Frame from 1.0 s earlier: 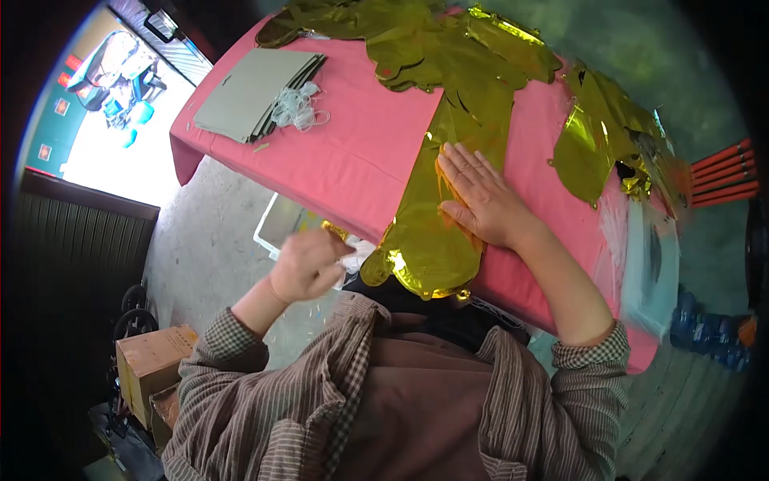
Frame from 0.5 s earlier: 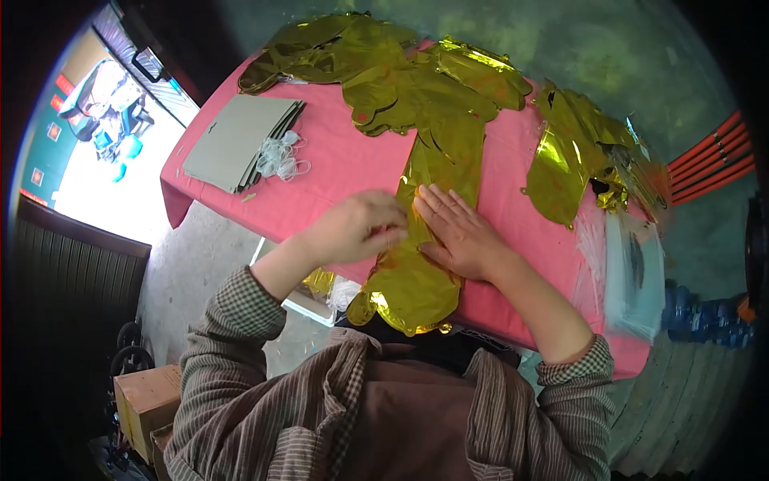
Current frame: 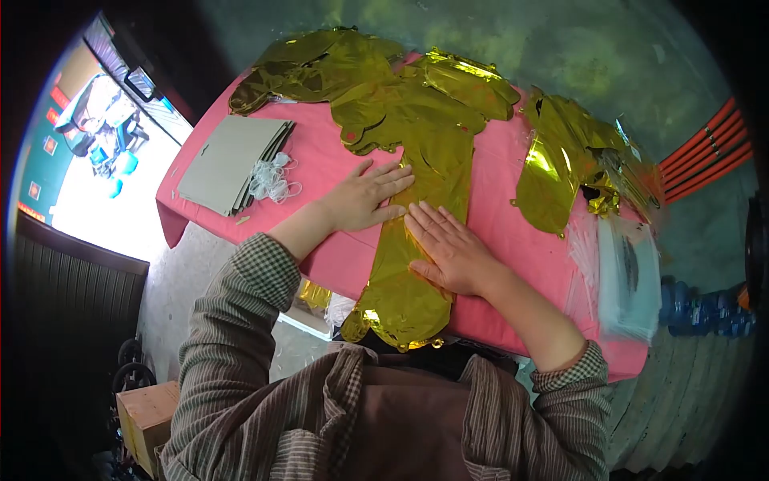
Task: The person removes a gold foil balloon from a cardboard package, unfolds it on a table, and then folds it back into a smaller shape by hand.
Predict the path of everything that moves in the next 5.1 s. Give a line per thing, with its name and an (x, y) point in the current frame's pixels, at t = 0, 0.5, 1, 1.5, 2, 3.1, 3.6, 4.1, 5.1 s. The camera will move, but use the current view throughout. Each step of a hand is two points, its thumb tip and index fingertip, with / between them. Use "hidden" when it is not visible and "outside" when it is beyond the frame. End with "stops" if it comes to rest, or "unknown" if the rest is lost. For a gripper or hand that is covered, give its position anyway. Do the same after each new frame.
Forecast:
long gold foil balloon: (422, 240) (422, 243) (416, 251) (420, 253) (420, 254) (431, 244) (434, 244) (452, 200) (450, 200)
left hand: (400, 212)/(410, 177) (383, 250)/(393, 235) (377, 270)/(390, 245) (377, 270)/(390, 246) (379, 269)/(393, 246) (381, 256)/(398, 247) (386, 257)/(408, 241) (413, 204)/(400, 217) (420, 201)/(404, 209)
right hand: (413, 266)/(411, 215) (414, 265)/(410, 215) (432, 249)/(426, 206) (463, 286)/(449, 274) (459, 293)/(447, 282) (469, 277)/(452, 257) (467, 276)/(452, 262) (467, 210)/(459, 206) (475, 223)/(476, 222)

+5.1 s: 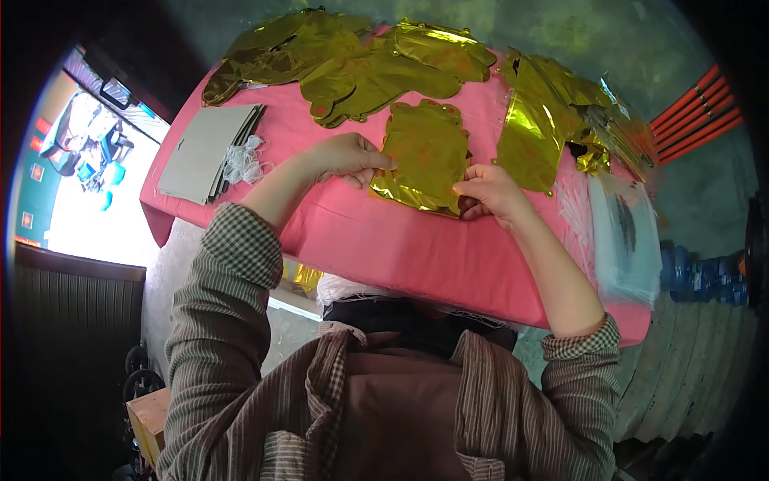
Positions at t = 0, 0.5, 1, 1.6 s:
long gold foil balloon: (424, 162) (426, 158) (424, 194) (421, 236)
left hand: (392, 166)/(377, 176) (390, 175)/(379, 182) (380, 232)/(384, 220) (369, 250)/(386, 239)
right hand: (453, 184)/(455, 184) (453, 183)/(454, 178) (470, 243)/(466, 226) (463, 264)/(451, 253)

